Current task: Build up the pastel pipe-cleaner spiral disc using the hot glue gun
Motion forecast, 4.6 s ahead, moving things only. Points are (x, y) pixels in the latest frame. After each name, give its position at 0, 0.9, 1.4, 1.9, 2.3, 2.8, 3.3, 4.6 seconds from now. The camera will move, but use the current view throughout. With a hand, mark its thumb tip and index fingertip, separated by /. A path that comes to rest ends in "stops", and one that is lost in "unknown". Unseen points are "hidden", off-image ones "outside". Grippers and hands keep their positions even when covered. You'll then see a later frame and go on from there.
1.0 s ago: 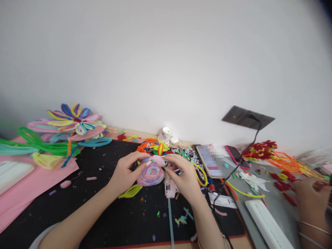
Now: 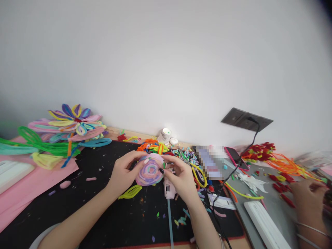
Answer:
right hand: (164, 170)/(160, 158) (158, 174)/(158, 155) (159, 171)/(158, 156) (161, 174)/(157, 158) (160, 174)/(157, 159) (160, 172)/(159, 157) stops

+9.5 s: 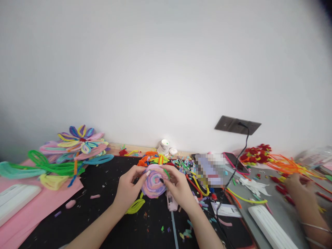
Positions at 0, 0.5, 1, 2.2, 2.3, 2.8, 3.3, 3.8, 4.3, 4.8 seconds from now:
right hand: (164, 180)/(158, 168) (165, 180)/(158, 168) (163, 181)/(158, 167) (161, 181)/(154, 172) (161, 181)/(154, 172) (162, 181)/(154, 171) (161, 182)/(154, 171) (161, 181)/(153, 173) (162, 180)/(155, 170) (164, 178)/(159, 166)

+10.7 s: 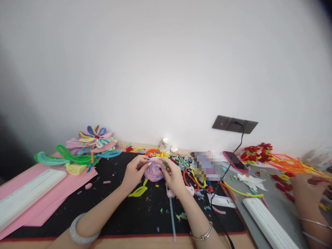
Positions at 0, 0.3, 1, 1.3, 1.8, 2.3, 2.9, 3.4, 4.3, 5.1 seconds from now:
left hand: (149, 163)/(148, 165) (149, 163)/(148, 165) (150, 163)/(148, 165) (149, 163)/(148, 165) (149, 163)/(148, 164) (149, 163)/(148, 165) (149, 163)/(148, 164) (149, 163)/(148, 164) (149, 163)/(148, 165) (149, 163)/(147, 156)
right hand: (164, 169)/(158, 159) (164, 169)/(158, 160) (164, 169)/(158, 160) (164, 169)/(158, 160) (164, 170)/(158, 160) (164, 169)/(158, 160) (164, 170)/(158, 160) (164, 169)/(157, 160) (164, 170)/(158, 161) (163, 167)/(165, 153)

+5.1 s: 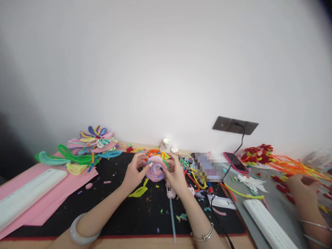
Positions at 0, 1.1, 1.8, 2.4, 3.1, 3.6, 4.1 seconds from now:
pastel pipe-cleaner spiral disc: (155, 169) (153, 171) (155, 178) (155, 178) (154, 176) (153, 175) (153, 173)
pale pink hot glue gun: (171, 192) (179, 174) (184, 172) stops
left hand: (150, 164)/(147, 157) (149, 162)/(150, 158) (154, 169)/(155, 166) (153, 169)/(154, 166) (153, 168)/(154, 164) (151, 167)/(152, 164) (150, 166)/(151, 162)
right hand: (163, 168)/(165, 153) (187, 185)/(181, 177) (178, 176)/(179, 182) (178, 177)/(179, 183) (179, 176)/(178, 182) (179, 176)/(179, 183) (179, 177)/(181, 183)

